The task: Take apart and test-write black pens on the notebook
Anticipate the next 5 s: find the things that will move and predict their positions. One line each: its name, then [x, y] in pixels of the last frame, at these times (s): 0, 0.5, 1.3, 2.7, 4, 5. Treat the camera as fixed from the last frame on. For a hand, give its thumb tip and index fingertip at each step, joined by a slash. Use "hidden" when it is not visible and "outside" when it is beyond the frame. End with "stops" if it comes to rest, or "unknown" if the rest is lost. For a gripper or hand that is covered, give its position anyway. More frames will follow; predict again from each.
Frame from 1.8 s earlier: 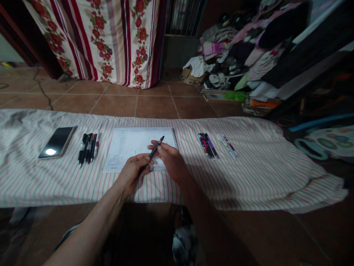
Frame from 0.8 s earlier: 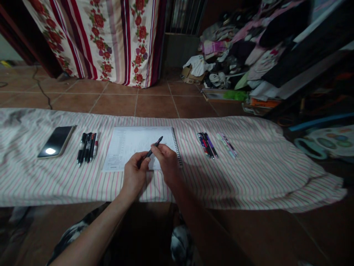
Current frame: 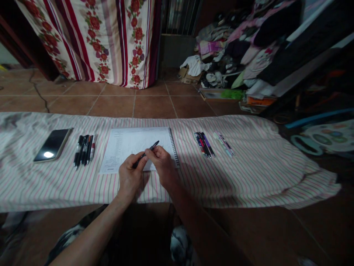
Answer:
black pen barrel: [138, 160] [141, 161] [143, 163] [144, 174] hidden hidden
black pen tip section: [154, 146] [152, 146] [153, 147] [156, 152] outside outside
black pen grip sleeve: [150, 149] [149, 151] [149, 152] [153, 158] outside hidden
left hand: [147, 158]/[147, 154] [149, 157]/[148, 156] [150, 157]/[150, 161] [150, 164]/[155, 162] unknown
right hand: [146, 149]/[149, 154] [156, 143]/[152, 140] [157, 144]/[151, 142] [161, 146]/[157, 145] unknown

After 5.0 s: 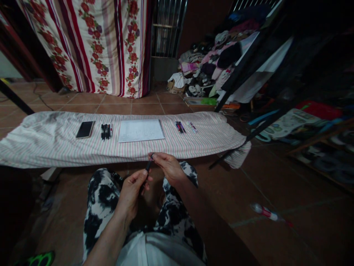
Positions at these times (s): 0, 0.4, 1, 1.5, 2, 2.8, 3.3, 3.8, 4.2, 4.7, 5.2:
left hand: [149, 171]/[151, 171] [150, 173]/[149, 172] [149, 172]/[153, 173] [150, 174]/[151, 169] [147, 173]/[151, 169] [149, 175]/[152, 174] [149, 175]/[152, 178] [146, 175]/[150, 174] [146, 176]/[150, 174] [148, 177]/[148, 173] [148, 176]/[149, 176]
right hand: [153, 155]/[150, 155] [150, 157]/[151, 161] [154, 158]/[150, 157] [154, 158]/[151, 159] [157, 155]/[153, 157] [155, 160]/[149, 162] [154, 161]/[148, 161] [156, 159]/[152, 159] [157, 157]/[153, 158] stops

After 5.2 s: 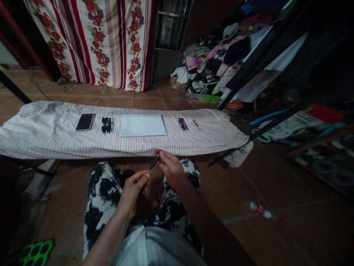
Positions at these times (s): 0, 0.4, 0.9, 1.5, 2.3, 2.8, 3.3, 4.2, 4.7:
black pen barrel: [144, 184] [141, 182] [147, 177] [142, 165] [137, 132] [142, 134] [142, 135] [143, 133] [145, 131]
black pen tip section: [157, 159] [163, 153] [154, 162] [148, 142] [143, 124] [149, 127] [149, 128] [148, 125] [150, 123]
black pen grip sleeve: [154, 163] [160, 156] hidden hidden [142, 127] hidden hidden [146, 127] [148, 125]
thin pen ink refill: hidden [148, 165] [153, 160] [154, 155] [158, 123] [159, 128] [159, 128] [162, 126] [158, 121]
left hand: [151, 173]/[152, 172] [146, 174]/[148, 174] [151, 165]/[153, 164] [152, 161]/[151, 159] [145, 127]/[145, 129] [150, 129]/[150, 131] [150, 130]/[149, 133] [146, 125]/[148, 128] [146, 125]/[149, 125]
right hand: [160, 152]/[156, 152] [167, 149]/[164, 148] [156, 156]/[152, 158] [153, 165]/[146, 158] [159, 122]/[157, 124] [159, 126]/[157, 128] [159, 128]/[156, 130] [163, 124]/[160, 126] [159, 125]/[156, 120]

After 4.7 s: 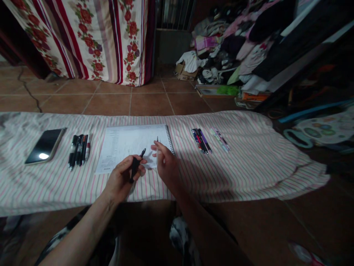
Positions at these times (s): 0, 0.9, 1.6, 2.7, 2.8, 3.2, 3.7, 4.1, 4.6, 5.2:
black pen barrel: [133, 173] [130, 169] [131, 168] hidden hidden [134, 156] [137, 152] [134, 151] [128, 158] [128, 158]
black pen tip section: [143, 153] [140, 152] [148, 151] [152, 150] [152, 151] [151, 150] [149, 152] [148, 153] [145, 154] [149, 157]
black pen grip sleeve: [139, 159] [136, 158] [143, 154] [147, 155] [147, 155] [146, 155] [145, 156] [144, 157] [143, 158] [147, 161]
thin pen ink refill: [158, 146] [154, 143] [154, 145] [156, 144] [156, 144] [155, 144] [152, 145] [147, 150] [141, 152] [141, 152]
left hand: [134, 158]/[140, 160] [131, 155]/[136, 157] [138, 156]/[142, 154] [140, 158]/[142, 152] [140, 157]/[142, 155] [129, 153]/[133, 152] [140, 157]/[140, 157] [138, 155]/[136, 157] [145, 161]/[144, 158] [150, 162]/[152, 167]
right hand: [161, 153]/[155, 143] [154, 150]/[149, 144] [154, 148]/[150, 147] [158, 147]/[153, 145] [158, 147]/[153, 145] [157, 148]/[152, 145] [154, 149]/[149, 144] [149, 154]/[144, 151] [149, 150]/[146, 152] [151, 151]/[149, 154]

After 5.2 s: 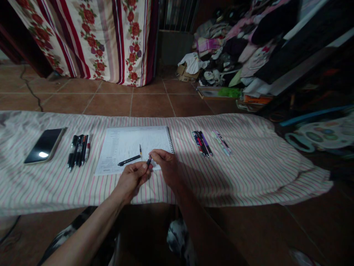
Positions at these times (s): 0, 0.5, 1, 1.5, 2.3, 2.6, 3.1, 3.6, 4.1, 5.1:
black pen tip section: [150, 159] [149, 156] [150, 158] [154, 158] [153, 158] [153, 158] [154, 158] [153, 157] [154, 157] [158, 152]
right hand: [152, 153]/[149, 156] [150, 153]/[148, 151] [151, 153]/[148, 156] [156, 154]/[152, 155] [156, 152]/[152, 154] [156, 152]/[152, 154] [157, 152]/[153, 153] [156, 151]/[152, 152] [157, 151]/[153, 152] [164, 146]/[161, 144]

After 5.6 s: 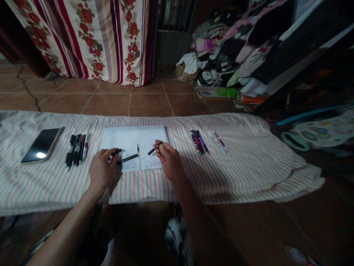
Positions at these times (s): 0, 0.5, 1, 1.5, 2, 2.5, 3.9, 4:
black pen tip section: [153, 150] [145, 152] [142, 152] [146, 152] [149, 152] [152, 152] [156, 153] [156, 153]
left hand: [118, 154]/[118, 149] [118, 155]/[118, 151] [116, 157]/[118, 153] [116, 158]/[118, 154] [121, 159]/[124, 154] [133, 164]/[136, 159] [145, 159]/[142, 161] [145, 158]/[142, 161]
right hand: [160, 145]/[157, 142] [151, 147]/[149, 144] [147, 147]/[145, 144] [152, 147]/[151, 144] [156, 148]/[155, 144] [158, 147]/[157, 144] [162, 148]/[159, 143] [161, 147]/[159, 143]

